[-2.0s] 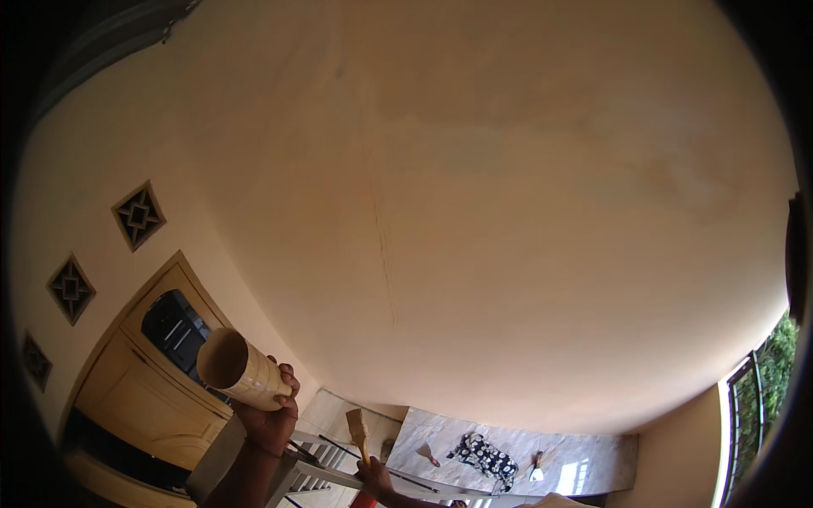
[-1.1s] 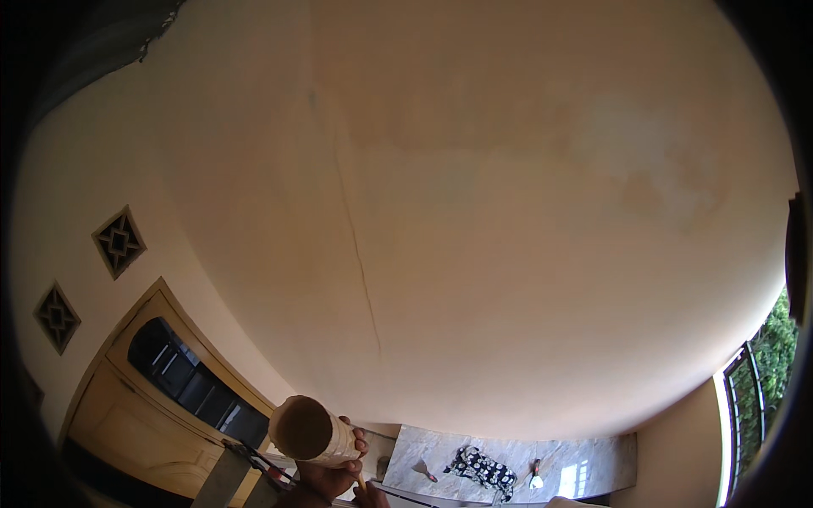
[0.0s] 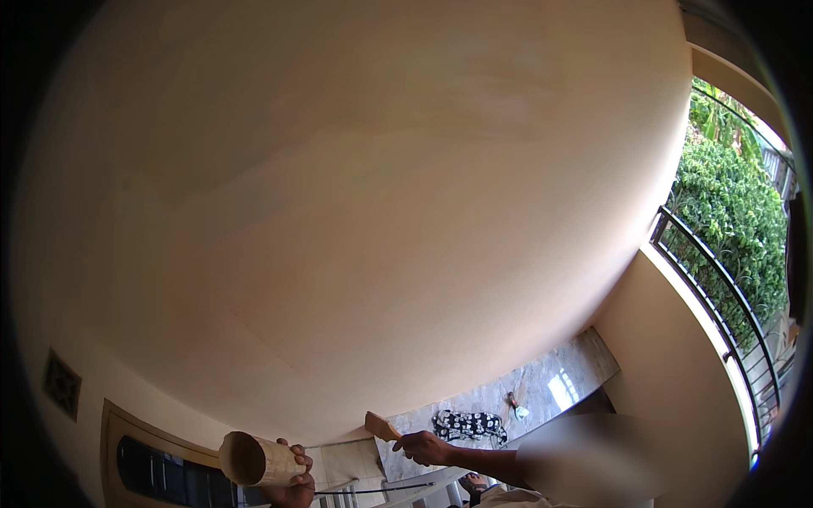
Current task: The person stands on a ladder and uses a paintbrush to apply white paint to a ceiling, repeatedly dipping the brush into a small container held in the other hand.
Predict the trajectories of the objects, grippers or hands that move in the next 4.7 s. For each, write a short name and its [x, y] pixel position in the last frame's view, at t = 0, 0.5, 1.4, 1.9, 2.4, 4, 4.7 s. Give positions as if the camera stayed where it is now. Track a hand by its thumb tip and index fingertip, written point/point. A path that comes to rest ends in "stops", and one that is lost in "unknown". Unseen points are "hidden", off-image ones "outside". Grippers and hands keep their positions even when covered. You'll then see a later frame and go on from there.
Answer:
cylindrical paint container: [259, 461] [276, 454] [321, 443] [323, 444] [325, 444] [318, 443] [310, 450]
paintbrush with red-tipped handle: [393, 436] [424, 432] [289, 420] [275, 428] [280, 427] [346, 308] [388, 152]
left hand: [255, 458]/[280, 441] [273, 448]/[299, 435] [278, 439]/[312, 423] [282, 439]/[307, 425] [284, 439]/[310, 426] [282, 445]/[309, 430] [281, 448]/[311, 436]
right hand: [407, 454]/[395, 450] [421, 440]/[416, 429] [299, 427]/[275, 380] [280, 440]/[264, 420] [284, 443]/[269, 424] [366, 315]/[350, 319] [376, 159]/[379, 153]

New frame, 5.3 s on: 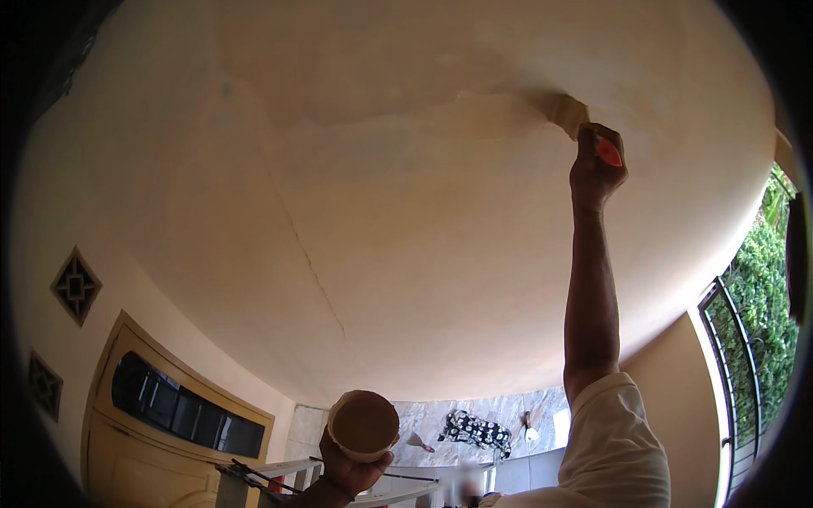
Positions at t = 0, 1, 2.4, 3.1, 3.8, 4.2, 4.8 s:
cylindrical paint container: [363, 425] [378, 425] [398, 426] [392, 425] [375, 428] [358, 428] [356, 428]
paintbrush with red-tipped handle: [586, 131] [421, 169] [415, 116] [542, 146] [594, 182] [471, 206] [483, 190]
left hand: [335, 417]/[370, 412] [333, 414]/[372, 407] [349, 413]/[390, 407] [344, 414]/[385, 407] [337, 418]/[374, 410] [331, 419]/[366, 413] [332, 418]/[364, 409]
right hand: [579, 127]/[581, 125] [433, 170]/[425, 169] [415, 118]/[409, 112] [538, 151]/[540, 148] [590, 184]/[591, 181] [480, 212]/[480, 208] [491, 191]/[492, 187]

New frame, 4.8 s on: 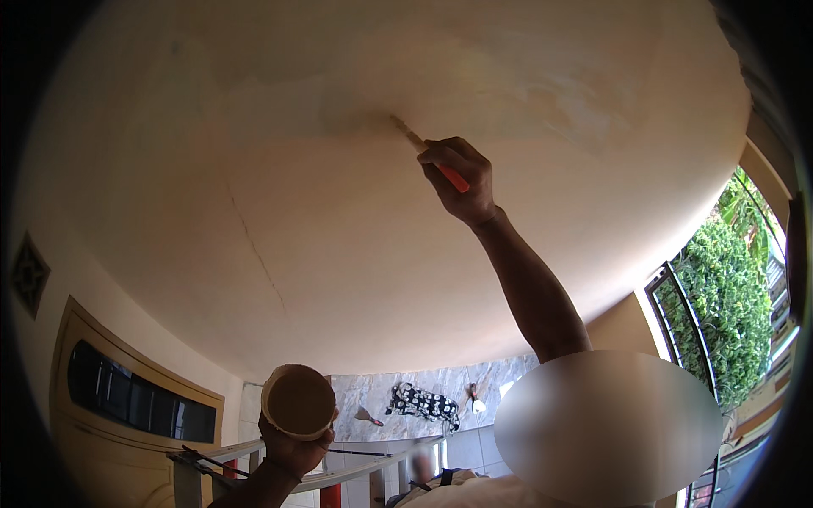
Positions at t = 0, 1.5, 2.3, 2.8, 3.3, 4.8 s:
cylindrical paint container: [299, 403] [330, 401] [340, 398] [340, 397] [328, 401] [286, 406]
paintbrush with red-tipped handle: [428, 152] [383, 20] [315, 99] [425, 60] [416, 128] [596, 119]
left hand: [274, 392]/[306, 383] [280, 388]/[322, 378] [289, 387]/[332, 379] [291, 386]/[333, 378] [281, 388]/[320, 379] [264, 389]/[297, 376]
right hand: [437, 154]/[438, 149] [385, 40]/[377, 38] [326, 122]/[308, 122] [408, 73]/[406, 69] [419, 135]/[423, 133] [579, 122]/[582, 119]

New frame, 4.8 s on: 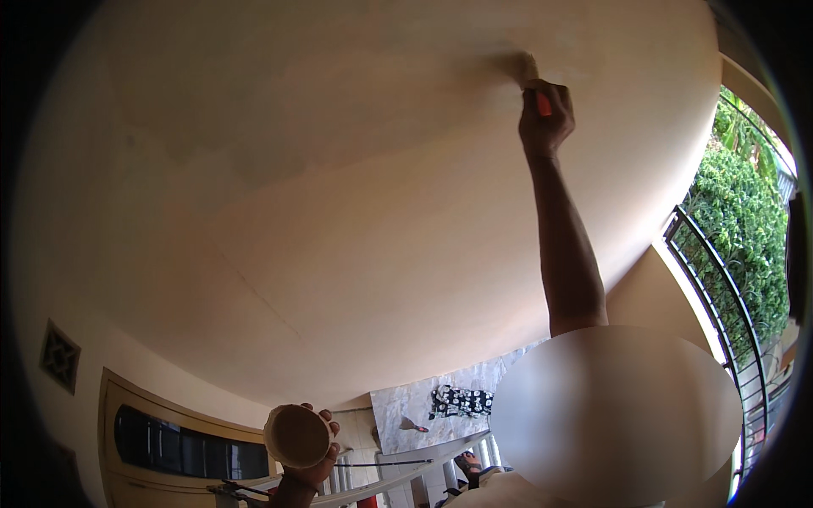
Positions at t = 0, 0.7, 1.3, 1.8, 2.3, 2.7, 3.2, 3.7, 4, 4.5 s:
cylindrical paint container: [299, 437] [294, 444] [289, 459] [282, 464] [276, 459] [283, 452] [278, 457] [269, 439] [276, 432] [286, 431]
paintbrush with red-tipped handle: [535, 83] [542, 111] [584, 98] [589, 109] [551, 124] [516, 142] [615, 155] [530, 121] [476, 123] [534, 44]
left hand: [276, 425]/[303, 409] [289, 431]/[311, 417] [275, 438]/[304, 430] [268, 441]/[294, 432] [262, 439]/[289, 432] [271, 438]/[293, 424] [261, 436]/[292, 423] [257, 426]/[283, 412] [267, 422]/[288, 408] [268, 427]/[296, 410]
right hand: [518, 91]/[519, 87] [533, 129]/[531, 122] [577, 104]/[575, 99] [588, 109]/[589, 107] [556, 132]/[558, 130] [510, 156]/[511, 153] [607, 151]/[609, 150] [528, 126]/[530, 123] [474, 145]/[470, 142] [520, 56]/[519, 52]

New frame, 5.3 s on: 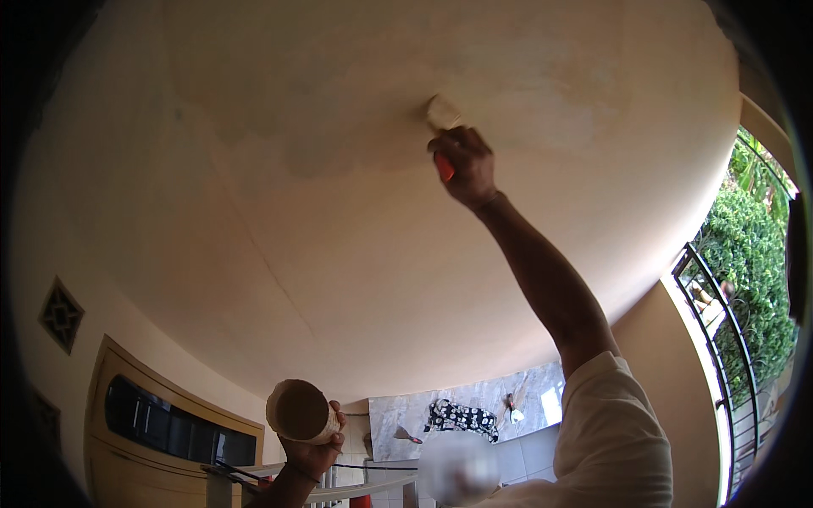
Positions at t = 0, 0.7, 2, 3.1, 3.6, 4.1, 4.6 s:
cylindrical paint container: [301, 413] [295, 416] [334, 413] [341, 407] [333, 410] stops
paintbrush with red-tipped handle: [443, 135] [428, 221] [323, 393] [333, 372] [348, 376] [364, 377] [357, 339]
left hand: [284, 407]/[314, 395] [279, 409]/[309, 396] [294, 401]/[326, 389] [298, 401]/[334, 388] [295, 402]/[333, 390] stops
right hand: [446, 153]/[438, 151] [439, 228]/[435, 226] [327, 403]/[319, 375] [334, 379]/[334, 352] [351, 374]/[350, 356] [393, 335]/[383, 349] [388, 321]/[381, 329]

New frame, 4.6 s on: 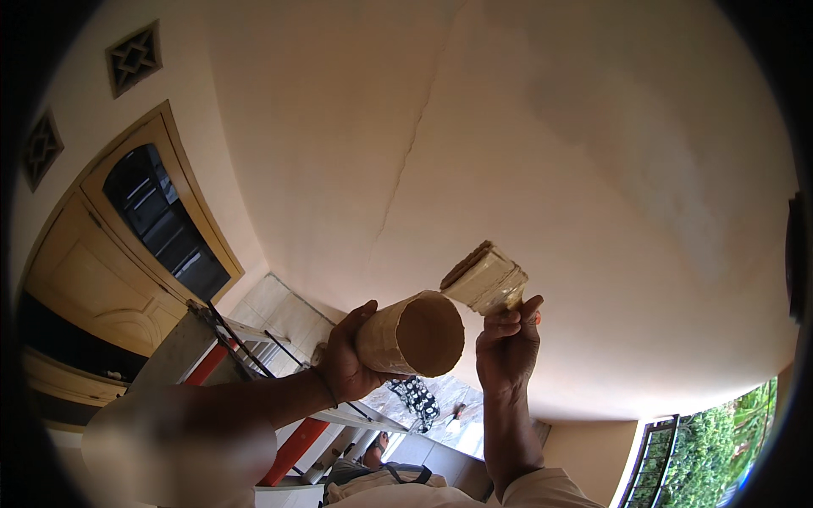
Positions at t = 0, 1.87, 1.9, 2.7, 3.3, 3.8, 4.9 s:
cylindrical paint container: [410, 335] [432, 350] [433, 350] [430, 352] [432, 353] [426, 345] [416, 334]
paintbrush with red-tipped handle: [500, 292] [427, 91] [439, 70] [532, 58] [564, 74] [484, 92] [492, 96]
left hand: [368, 302]/[413, 314] [390, 311]/[416, 320] [391, 312]/[416, 320] [386, 312]/[413, 317] [386, 311]/[415, 320] [382, 311]/[411, 318] [362, 300]/[407, 307]
right hand: [539, 298]/[539, 303] [435, 94]/[427, 87] [443, 74]/[437, 66] [527, 60]/[527, 55] [559, 74]/[558, 71] [491, 93]/[488, 89] [490, 93]/[485, 92]

